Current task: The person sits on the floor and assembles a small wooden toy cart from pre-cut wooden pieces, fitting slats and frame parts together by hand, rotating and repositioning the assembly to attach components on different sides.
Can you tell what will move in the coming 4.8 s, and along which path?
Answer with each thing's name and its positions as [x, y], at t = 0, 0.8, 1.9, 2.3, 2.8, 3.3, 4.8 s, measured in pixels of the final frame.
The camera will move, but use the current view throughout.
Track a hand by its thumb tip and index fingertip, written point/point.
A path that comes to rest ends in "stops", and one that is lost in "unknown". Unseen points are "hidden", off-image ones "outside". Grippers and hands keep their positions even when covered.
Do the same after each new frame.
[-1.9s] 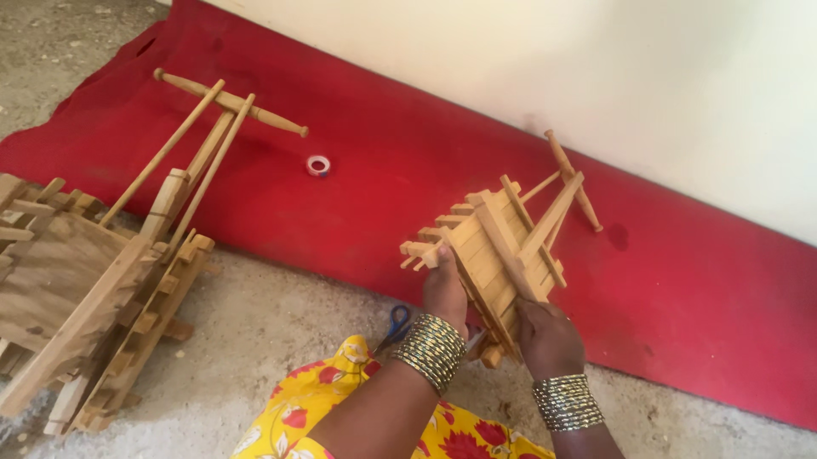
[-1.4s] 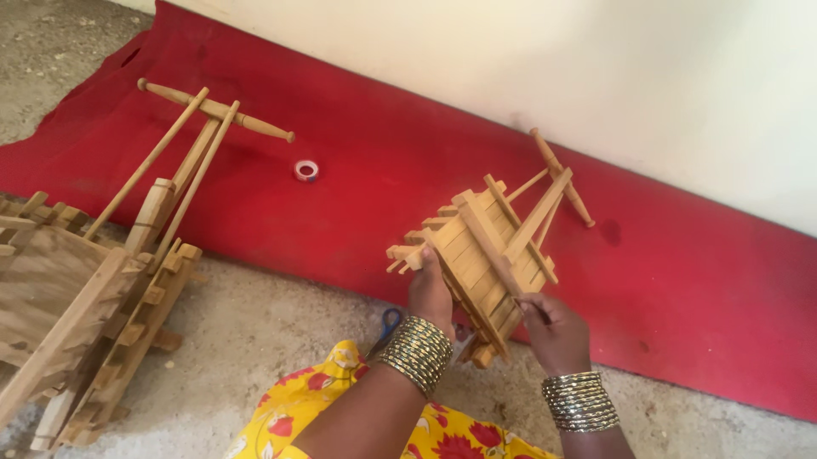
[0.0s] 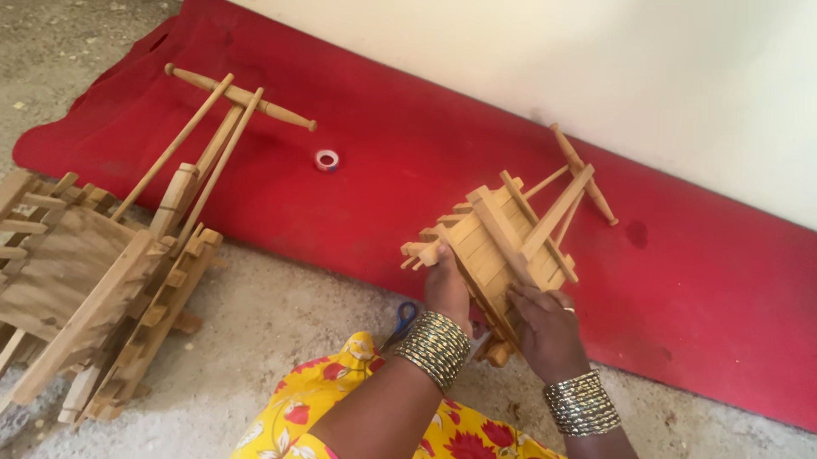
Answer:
small wooden toy cart: [500, 252] [500, 252] [497, 255] [497, 255] [498, 244] [500, 250] [515, 262]
left hand: [442, 246]/[464, 246] [442, 249]/[457, 247] [427, 247]/[445, 248] [430, 247]/[451, 250] [433, 246]/[455, 243] [438, 251]/[455, 252] [478, 289]/[476, 259]
right hand: [524, 316]/[511, 291] [522, 309]/[515, 298] [503, 338]/[498, 326] [494, 334]/[480, 318] [485, 306]/[475, 300] [500, 319]/[488, 301] [559, 279]/[559, 277]

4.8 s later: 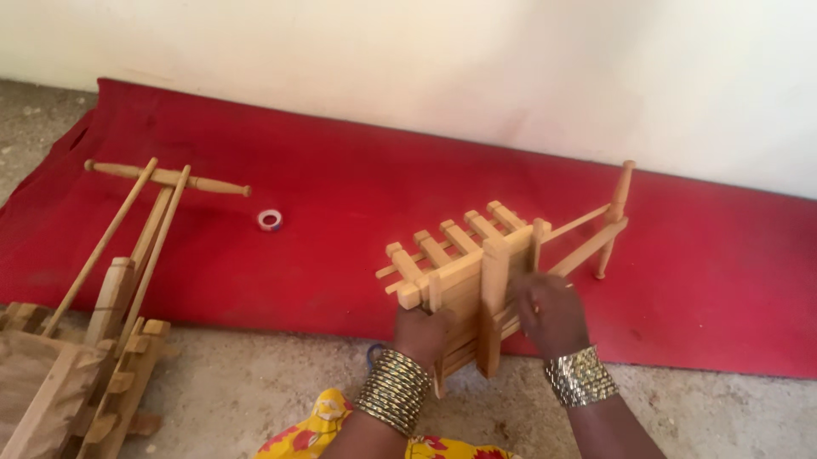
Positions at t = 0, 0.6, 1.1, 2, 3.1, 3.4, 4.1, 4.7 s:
left hand: [449, 312]/[442, 282] [448, 317]/[444, 299] [445, 315]/[440, 298] [455, 313]/[450, 293] [456, 321]/[454, 301] [458, 320]/[457, 297] [459, 319]/[453, 293] [448, 319]/[440, 306]
right hand: [522, 286]/[522, 283] [556, 253]/[554, 258] [530, 279]/[530, 269] [539, 259]/[532, 249] [560, 228]/[550, 224] [569, 229]/[555, 224] [555, 231]/[548, 227] [544, 285]/[534, 272]

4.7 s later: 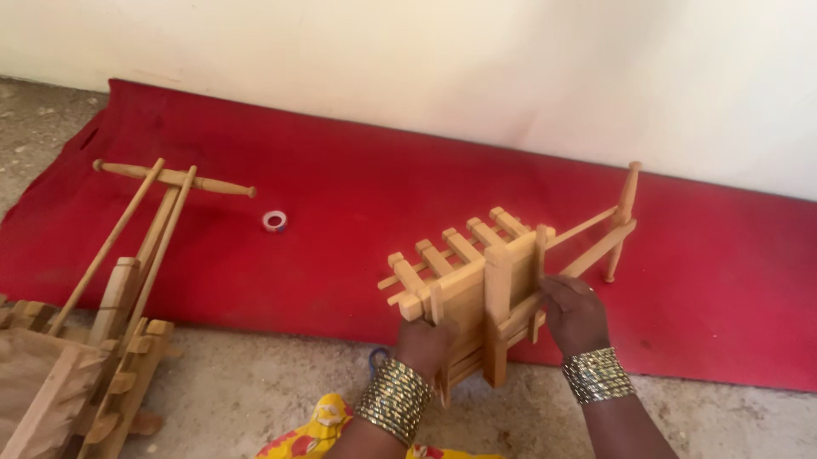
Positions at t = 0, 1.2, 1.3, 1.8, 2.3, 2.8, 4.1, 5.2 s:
small wooden toy cart: [481, 286] [516, 291] [520, 297] [542, 309] [520, 313] [488, 313] [480, 282] [486, 288]
left hand: [453, 324]/[445, 310] [464, 311]/[481, 316] [466, 318]/[481, 319] [487, 335]/[489, 335] [470, 325]/[459, 319] [429, 328]/[418, 329] [451, 309]/[406, 243] [447, 308]/[439, 257]
right hand: [551, 291]/[542, 277] [559, 277]/[547, 271] [575, 287]/[564, 284] [596, 315]/[589, 302] [550, 324]/[543, 318] [505, 301]/[502, 292] [495, 246]/[495, 255] [503, 263]/[494, 258]

